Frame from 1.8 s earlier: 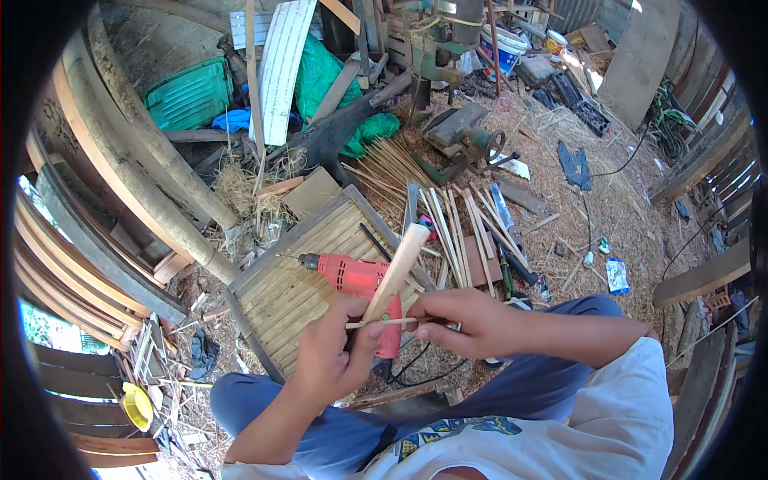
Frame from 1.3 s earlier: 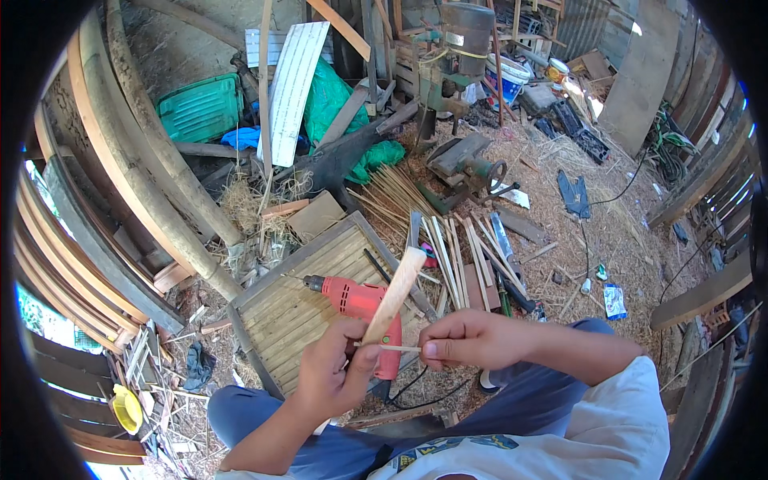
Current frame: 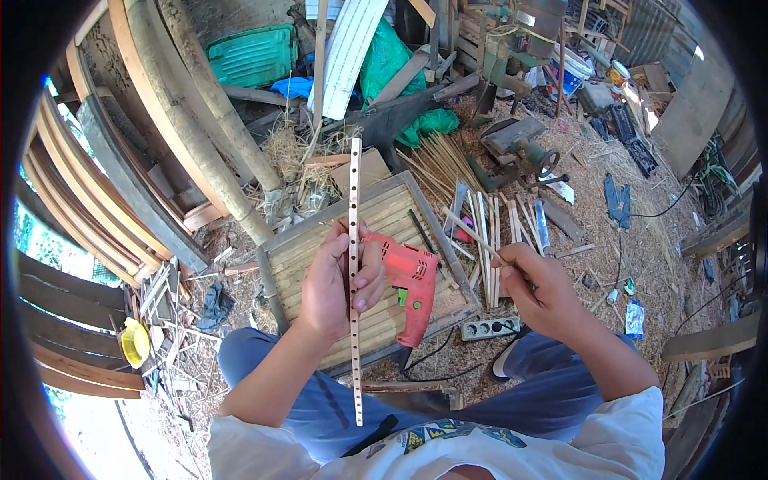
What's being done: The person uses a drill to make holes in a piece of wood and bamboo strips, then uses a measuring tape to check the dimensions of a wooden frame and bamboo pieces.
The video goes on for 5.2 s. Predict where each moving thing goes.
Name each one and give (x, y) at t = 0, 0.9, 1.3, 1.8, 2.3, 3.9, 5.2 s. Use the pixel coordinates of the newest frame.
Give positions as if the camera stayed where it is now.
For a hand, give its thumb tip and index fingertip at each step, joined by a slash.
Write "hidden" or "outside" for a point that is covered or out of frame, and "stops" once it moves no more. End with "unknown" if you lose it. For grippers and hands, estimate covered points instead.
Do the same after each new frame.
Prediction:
wooden strip with drilled holes: (354, 270) (357, 244) (337, 233) (328, 233) (326, 233) (320, 223) (326, 228)
thin bamboo stick: (490, 250) (458, 237) (443, 224) (436, 245) (419, 248) (441, 231) (445, 235)
left hand: (342, 227)/(369, 227) (344, 220)/(355, 211) (320, 217)/(330, 212) (307, 207)/(321, 199) (304, 210)/(321, 195) (314, 211)/(315, 201) (328, 227)/(331, 216)
right hand: (503, 272)/(495, 259) (509, 273)/(499, 251) (514, 271)/(505, 246) (513, 274)/(499, 258) (522, 271)/(497, 247) (530, 249)/(532, 242) (525, 250)/(524, 245)

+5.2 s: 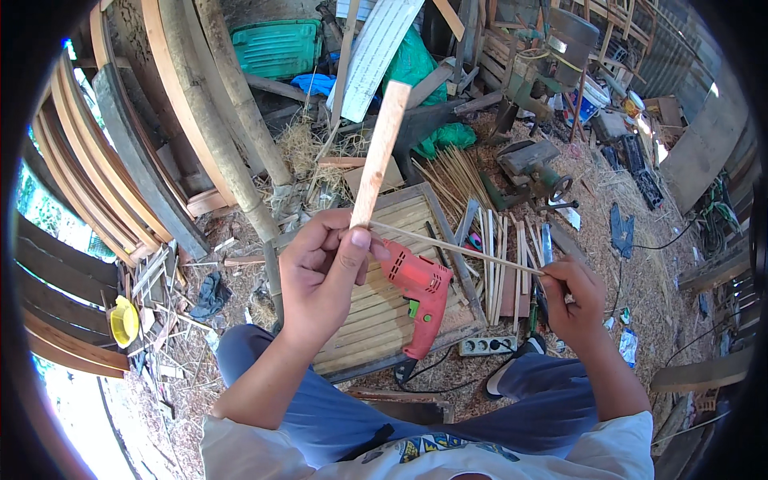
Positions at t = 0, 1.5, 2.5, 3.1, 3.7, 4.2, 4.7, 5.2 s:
wooden strip with drilled holes: (358, 234) (377, 234) (394, 251) (400, 249) (404, 254) (400, 249) (393, 244) (399, 249)
thin bamboo stick: (468, 252) (473, 273) (481, 278) (488, 305) (489, 301) (486, 288) stops
left hand: (361, 234)/(364, 222) (377, 231)/(389, 229) (402, 254)/(402, 246) (407, 253)/(403, 252) (408, 255)/(406, 258) (406, 250)/(400, 261) (396, 240)/(393, 256) (402, 245)/(398, 259)
right hand: (544, 274)/(543, 270) (506, 303)/(505, 305) (515, 306)/(510, 309) (508, 317)/(501, 320) (503, 311)/(493, 321) (512, 303)/(505, 309) (508, 304)/(509, 307) (505, 307)/(504, 307)

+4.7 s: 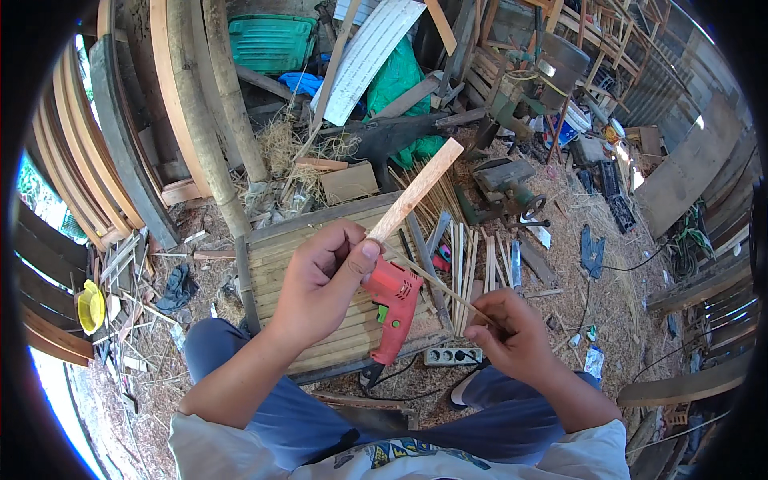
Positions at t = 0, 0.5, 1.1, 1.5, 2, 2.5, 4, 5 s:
wooden strip with drilled holes: (367, 246) (373, 251) (374, 252) (377, 254) (376, 255) (372, 250) (334, 233) (335, 236)
thin bamboo stick: (456, 296) (456, 297) (457, 294) (457, 293) (458, 288) (456, 286) (531, 277) (515, 295)
left hand: (371, 243)/(367, 259) (376, 248)/(371, 262) (377, 250)/(376, 262) (379, 251)/(379, 265) (379, 251)/(379, 264) (375, 245)/(380, 261) (322, 203)/(348, 199) (327, 204)/(341, 218)
right hand: (476, 313)/(476, 315) (472, 316)/(472, 316) (476, 309)/(477, 306) (477, 308)/(474, 307) (478, 304)/(476, 300) (482, 300)/(480, 295) (611, 306)/(603, 291) (568, 326)/(569, 311)

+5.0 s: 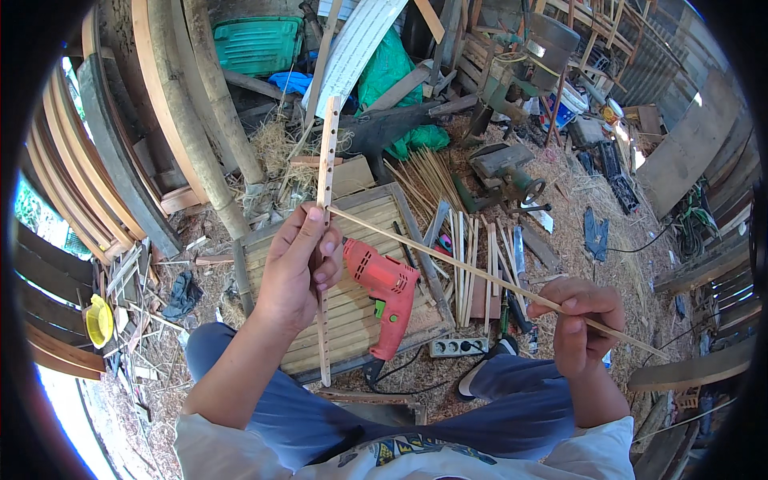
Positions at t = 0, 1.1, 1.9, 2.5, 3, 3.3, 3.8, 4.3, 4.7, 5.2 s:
wooden strip with drilled holes: (322, 234) (311, 227) (295, 230) (326, 242) (335, 236) (338, 236) (345, 243) (343, 241) (334, 239) (326, 236)
thin bamboo stick: (510, 287) (480, 256) (444, 248) (459, 263) (453, 261) (446, 265) (449, 278) (449, 288) (480, 233) (472, 223)
left hand: (312, 202)/(328, 216) (307, 204)/(313, 215) (306, 199)/(316, 212) (317, 217)/(329, 222) (330, 225)/(328, 228) (334, 227)/(331, 233) (343, 236)/(337, 240) (345, 243)/(336, 238) (346, 232)/(330, 233) (326, 211)/(337, 216)
right hand: (567, 318)/(568, 303) (551, 268)/(545, 278) (503, 314)/(504, 308) (502, 280)/(512, 270) (503, 282)/(510, 276) (494, 289)/(499, 285) (486, 295)/(489, 296) (475, 306)/(472, 311) (493, 267)/(488, 267) (493, 269)/(487, 257)

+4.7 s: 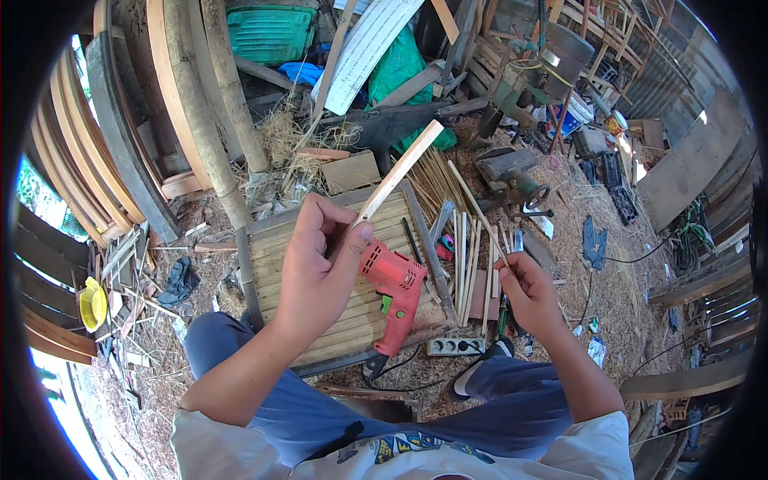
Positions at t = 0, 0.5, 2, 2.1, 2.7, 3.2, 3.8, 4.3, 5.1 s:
wooden strip with drilled holes: (353, 230) (343, 227) (336, 272) (328, 276) (329, 280) (336, 278) (325, 268) (311, 267) (228, 300)
left hand: (366, 224)/(349, 224) (345, 202)/(355, 208) (322, 206)/(346, 223) (319, 207)/(340, 225) (326, 210)/(337, 220) (319, 205)/(331, 219) (320, 208)/(325, 220) (308, 210)/(311, 214) (194, 254)/(194, 250)
right hand: (501, 267)/(495, 267) (500, 269)/(495, 257) (472, 275)/(469, 269) (464, 288)/(461, 283) (469, 291)/(464, 283) (454, 241)/(453, 239) (438, 226)/(441, 221) (434, 221)/(436, 213) (311, 301)/(305, 300)

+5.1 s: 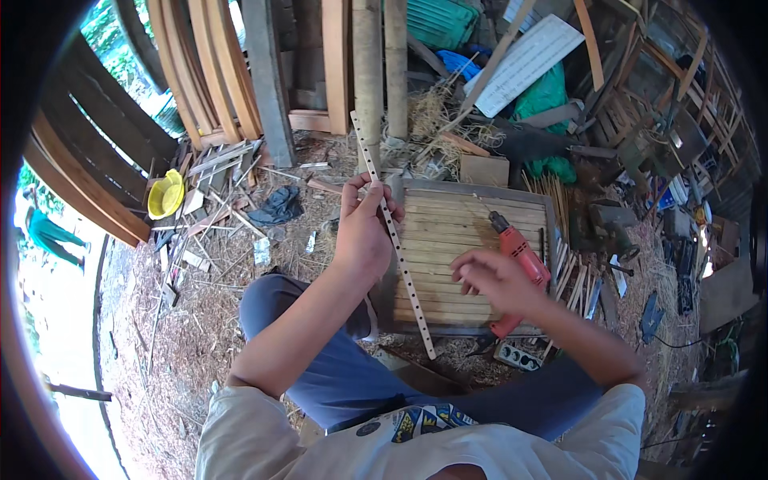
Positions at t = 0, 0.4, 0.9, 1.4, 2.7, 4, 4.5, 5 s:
wooden strip with drilled holes: (392, 234) (363, 234) (466, 181) (468, 183) (490, 196) (477, 191) stops
left hand: (378, 180)/(376, 177) (330, 201)/(333, 199) (379, 172)/(362, 153) (401, 203)/(403, 181) (410, 186)/(421, 182) (395, 184)/(398, 177) stops
right hand: (468, 264)/(459, 262) (414, 291)/(411, 280) (528, 213)/(523, 206) (533, 189)/(529, 183) (555, 206)/(557, 196) (550, 202)/(551, 193) stops

